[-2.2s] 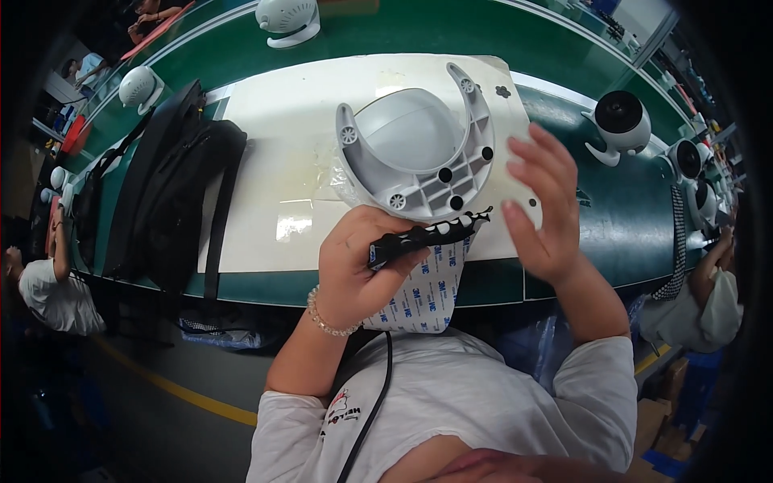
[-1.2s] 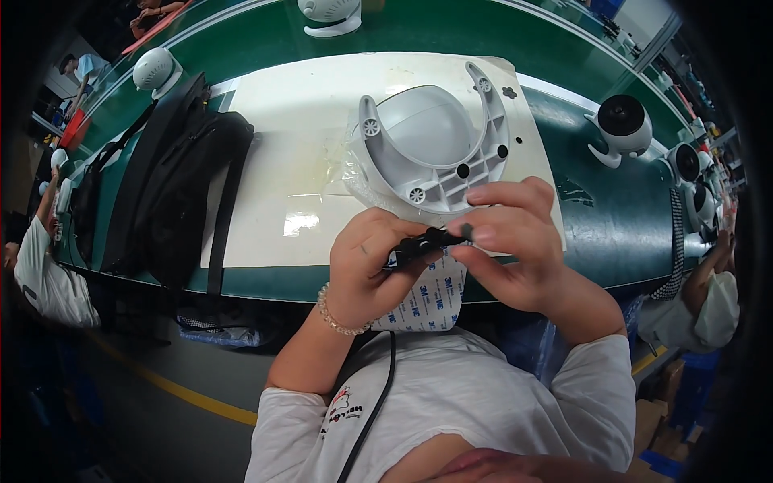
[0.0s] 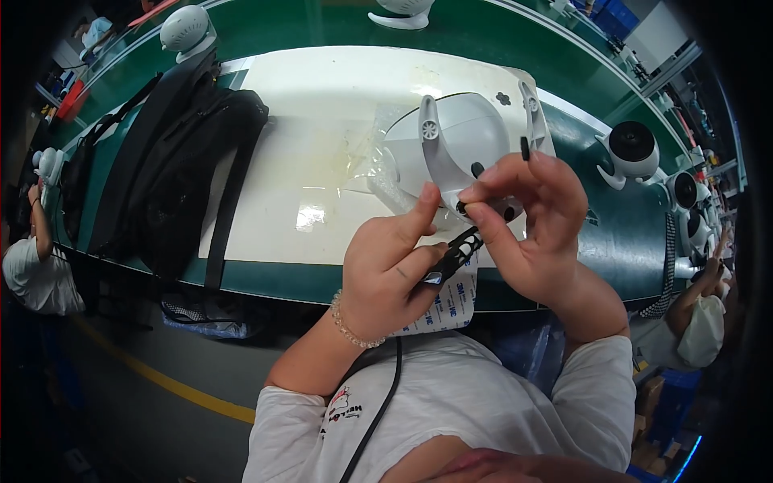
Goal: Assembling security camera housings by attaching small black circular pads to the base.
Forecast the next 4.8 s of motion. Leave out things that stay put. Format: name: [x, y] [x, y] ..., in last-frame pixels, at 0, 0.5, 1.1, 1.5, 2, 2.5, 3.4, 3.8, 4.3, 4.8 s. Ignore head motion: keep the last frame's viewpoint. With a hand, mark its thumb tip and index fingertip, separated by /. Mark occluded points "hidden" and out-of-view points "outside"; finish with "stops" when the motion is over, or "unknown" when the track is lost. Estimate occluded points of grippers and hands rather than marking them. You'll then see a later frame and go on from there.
white camera housing with crescent base: [459, 147] [455, 144] [428, 140] [433, 141] [475, 141] [474, 140] outside [585, 52] stops
white camera housing with crescent base: [402, 10] [402, 10] [402, 10] [402, 10] [402, 10] [402, 10] [402, 10] [537, 11] [587, 53] [512, 138]
left hand: [430, 264]/[434, 250] [430, 265]/[435, 250] [432, 268]/[434, 252] [441, 264]/[429, 258] [439, 262]/[425, 257] [434, 263]/[425, 257] [430, 291]/[442, 263] [429, 293]/[441, 264] [436, 274]/[435, 255] [443, 276]/[444, 249]
right hand: [481, 212]/[525, 145] [489, 217]/[500, 161] [443, 132]/[458, 40] [470, 165]/[460, 114] [538, 107]/[532, 101] [538, 127]/[539, 109] [450, 44]/[450, 40] [500, 53]/[512, 49] [614, 75]/[593, 74] [520, 100]/[489, 110]

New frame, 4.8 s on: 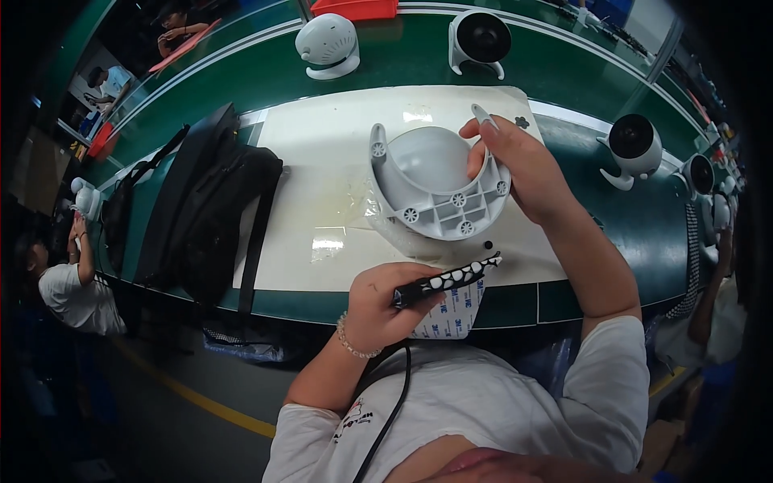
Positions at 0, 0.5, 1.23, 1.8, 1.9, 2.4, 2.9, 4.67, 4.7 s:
sheet of black adhesive pads: [449, 293] [443, 291] [445, 290] [435, 300] [438, 296] [455, 282] stops
left hand: [436, 298]/[433, 274] [442, 295]/[428, 263] [430, 288]/[418, 287] [436, 296]/[430, 284] [435, 300]/[431, 284] [421, 273]/[437, 255] [427, 263]/[434, 246] stops
right hand: [485, 127]/[464, 140] [469, 299]/[468, 268] [480, 284]/[485, 271] [460, 320]/[455, 322] [462, 335]/[455, 345] [477, 208]/[469, 147] [490, 227]/[489, 174] [510, 207]/[508, 195] [510, 207]/[508, 194]

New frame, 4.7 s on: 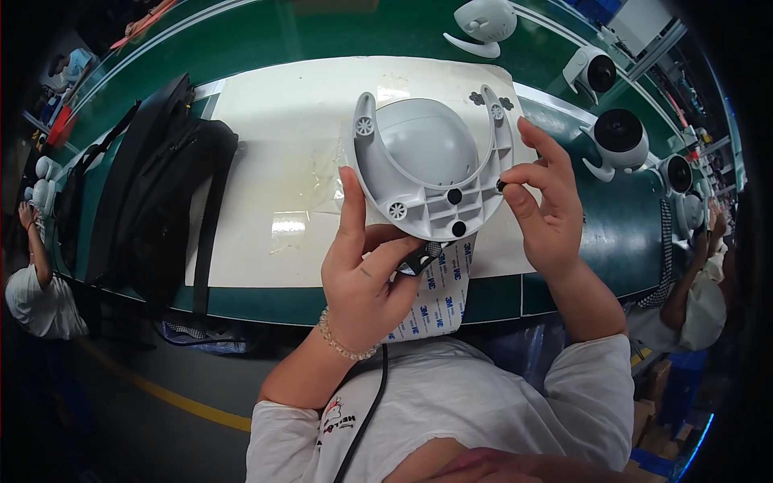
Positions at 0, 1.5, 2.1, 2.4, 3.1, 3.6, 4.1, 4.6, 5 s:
white camera housing with crescent base: [429, 162] [428, 162] [427, 161] [426, 164] [422, 164] [419, 163] [405, 162] [406, 161] [380, 171]
sheet of black adhesive pads: [437, 280] [419, 303] [444, 286] [439, 285] [431, 279] [416, 279] [427, 286] [422, 298] [431, 282]
left hand: [403, 259]/[414, 239] [399, 269]/[416, 252] [401, 280]/[439, 265] [402, 278]/[423, 257] [398, 285]/[420, 263] [391, 279]/[412, 262] [394, 282]/[410, 266] [404, 278]/[413, 258] [395, 279]/[412, 262]
right hand: [504, 195]/[502, 180] [442, 293]/[428, 293] [462, 323]/[466, 337] [471, 312]/[492, 310] [416, 364]/[431, 344] [418, 360]/[411, 338] [445, 233]/[447, 192] [413, 258]/[384, 264] [398, 128]/[392, 37]

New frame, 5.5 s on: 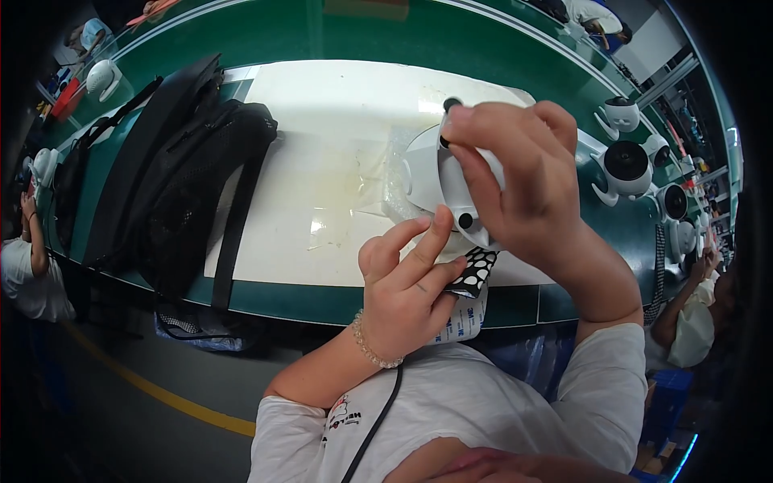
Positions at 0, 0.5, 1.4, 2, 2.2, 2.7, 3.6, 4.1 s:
white camera housing with crescent base: [459, 176] [518, 177] [543, 166] [532, 27] [549, 37] [597, 70] stops
white camera housing with crescent base: [624, 170] [624, 170] [624, 170] [624, 170] [624, 170] [624, 170] [526, 151] [485, 176]
left hand: [440, 282]/[455, 265] [438, 283]/[452, 265] [429, 285]/[444, 264] [424, 308]/[450, 282] [427, 306]/[448, 282] [430, 305]/[450, 284] [451, 287]/[461, 274] [441, 290]/[463, 269]
right hand: [474, 151]/[464, 112] [557, 139]/[552, 133] [540, 130]/[511, 134] [505, 80]/[501, 71] [512, 94]/[512, 85] [589, 193]/[594, 183] [611, 120]/[584, 122] [529, 242]/[542, 219]

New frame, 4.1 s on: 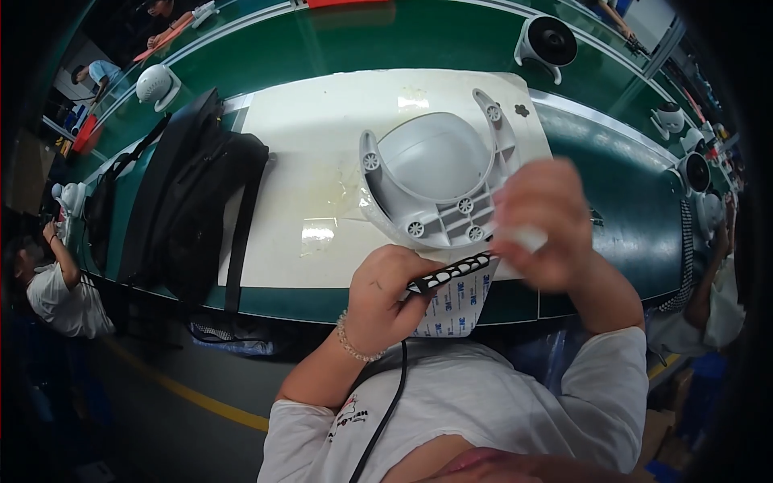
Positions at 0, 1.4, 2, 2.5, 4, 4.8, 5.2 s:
sheet of black adhesive pads: [454, 290] [438, 299] [436, 299] [451, 293] [447, 298] [460, 277] [456, 280]
left hand: [425, 288]/[439, 266] [423, 289]/[431, 271] [423, 290]/[422, 275] [435, 294]/[424, 267] [451, 298]/[434, 288] [453, 256]/[445, 240] [444, 257]/[443, 244]
right hand: [494, 234]/[501, 207] [467, 300]/[446, 290] [469, 303]/[471, 289] [476, 288]/[495, 255] [473, 295]/[503, 280] [495, 202]/[511, 111] [486, 227]/[468, 218]

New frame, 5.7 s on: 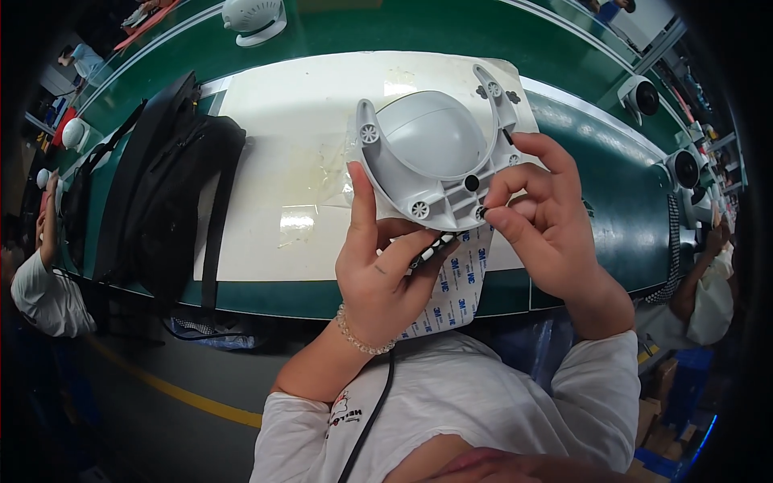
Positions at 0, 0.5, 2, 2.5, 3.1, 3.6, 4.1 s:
sheet of black adhesive pads: [449, 273] [447, 272] [436, 294] [434, 298] [435, 302] [443, 286] [440, 283]
left hand: [441, 244]/[433, 229] [437, 242]/[428, 230] [443, 306]/[409, 286] [423, 296]/[407, 283] [427, 295]/[418, 277] [430, 283]/[416, 270] [432, 278]/[417, 265]
right hand: [495, 221]/[511, 131] [502, 240]/[512, 205] [459, 291]/[464, 269] [457, 295]/[470, 277] [458, 293]/[476, 267] [445, 217]/[459, 139] [446, 263]/[400, 257]

